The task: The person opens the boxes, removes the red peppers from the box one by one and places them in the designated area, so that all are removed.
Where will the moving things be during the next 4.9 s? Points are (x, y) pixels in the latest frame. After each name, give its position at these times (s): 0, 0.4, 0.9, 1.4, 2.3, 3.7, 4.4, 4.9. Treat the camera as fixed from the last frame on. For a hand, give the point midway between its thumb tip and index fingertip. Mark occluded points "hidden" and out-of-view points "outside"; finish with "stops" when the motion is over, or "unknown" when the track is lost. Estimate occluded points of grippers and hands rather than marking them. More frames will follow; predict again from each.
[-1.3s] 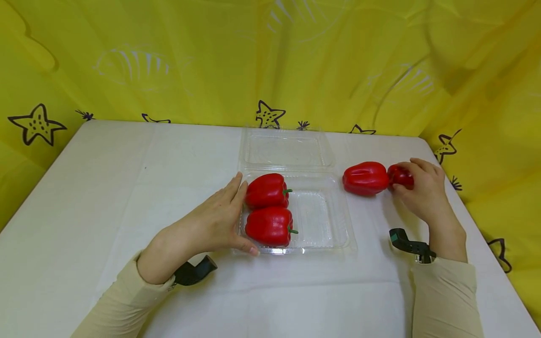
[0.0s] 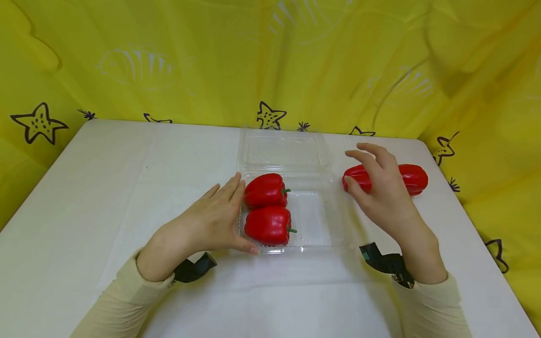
red bell pepper: (269, 225) (269, 225) (269, 225) (268, 226) (272, 227) (287, 223) (314, 212) (336, 200)
right hand: (350, 170) (322, 185) (284, 214) (269, 230) (273, 231) (281, 225) (310, 213) (334, 199)

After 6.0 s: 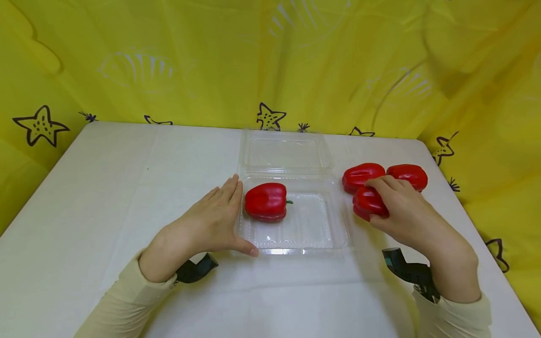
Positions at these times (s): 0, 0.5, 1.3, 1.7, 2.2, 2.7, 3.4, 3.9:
right hand: (372, 203) (372, 209) (366, 218) (368, 218) (367, 209) (346, 194) (303, 196) (283, 203)

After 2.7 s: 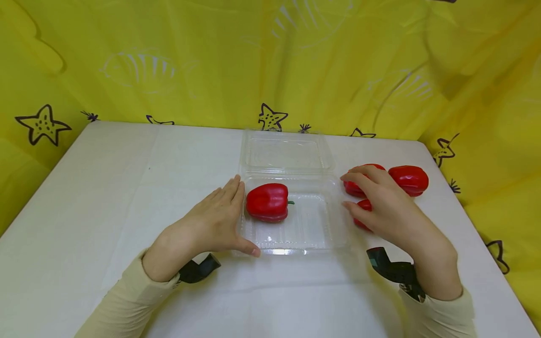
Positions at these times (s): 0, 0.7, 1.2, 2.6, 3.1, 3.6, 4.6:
red bell pepper: (268, 203) (268, 203) (268, 203) (270, 206) (278, 203) (285, 200) (297, 197)
right hand: (348, 195) (305, 196) (285, 204) (270, 208) (276, 205) (283, 202) (296, 201)

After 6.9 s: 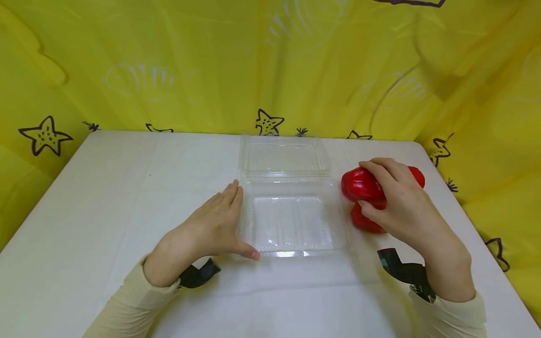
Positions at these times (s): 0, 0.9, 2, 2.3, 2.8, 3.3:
red bell pepper: (365, 186) (408, 186) (421, 199) (420, 203) (419, 210) (418, 213)
right hand: (366, 186) (409, 189) (422, 200) (421, 204) (418, 211) (414, 213)

